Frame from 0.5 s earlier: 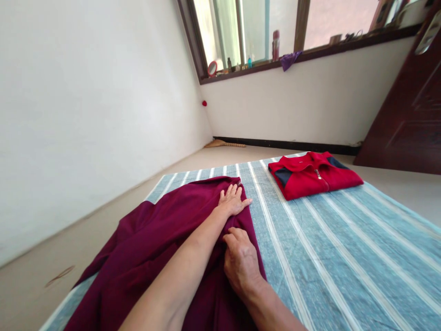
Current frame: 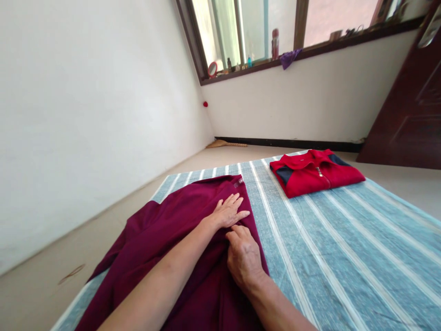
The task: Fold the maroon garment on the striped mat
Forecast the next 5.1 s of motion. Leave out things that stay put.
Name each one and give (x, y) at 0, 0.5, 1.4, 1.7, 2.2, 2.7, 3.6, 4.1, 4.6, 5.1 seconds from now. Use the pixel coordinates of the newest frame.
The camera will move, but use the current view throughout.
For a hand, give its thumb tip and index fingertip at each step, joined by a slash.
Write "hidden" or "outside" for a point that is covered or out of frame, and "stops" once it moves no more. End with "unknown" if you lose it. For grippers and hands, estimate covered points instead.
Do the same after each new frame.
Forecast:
maroon sweatshirt: (182, 250) (181, 253) (184, 260) (184, 260) (184, 251) (182, 267) (180, 301) (184, 301) (185, 316) outside
left hand: (249, 211)/(243, 198) (249, 214)/(243, 199) (243, 214)/(239, 202) (238, 211)/(236, 203) (249, 192)/(243, 185) (228, 229)/(231, 221) (230, 278)/(234, 274) (247, 283)/(245, 262) (244, 282)/(246, 258) outside/(244, 315)
right hand: (233, 242)/(223, 243) (233, 241)/(224, 244) (236, 242)/(230, 230) (235, 244)/(230, 230) (234, 243)/(231, 231) (235, 237)/(232, 224) (252, 226)/(243, 221) (249, 229)/(241, 225) (242, 248)/(235, 238) (235, 255)/(237, 255)

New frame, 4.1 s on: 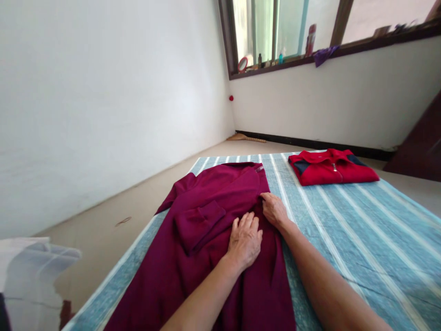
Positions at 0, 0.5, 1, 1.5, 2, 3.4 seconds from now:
maroon sweatshirt: (215, 234) (216, 242) (213, 249) (213, 253) (211, 257) (213, 253)
left hand: (260, 232)/(259, 220) (258, 231)/(260, 218) (256, 255)/(257, 245) (259, 269)/(260, 253) (244, 275)/(248, 274) (234, 291)/(242, 285)
right hand: (264, 201)/(258, 197) (258, 210)/(254, 203) (252, 215)/(253, 216) (265, 220)/(259, 221) (271, 233)/(264, 231) (253, 279)/(248, 291)

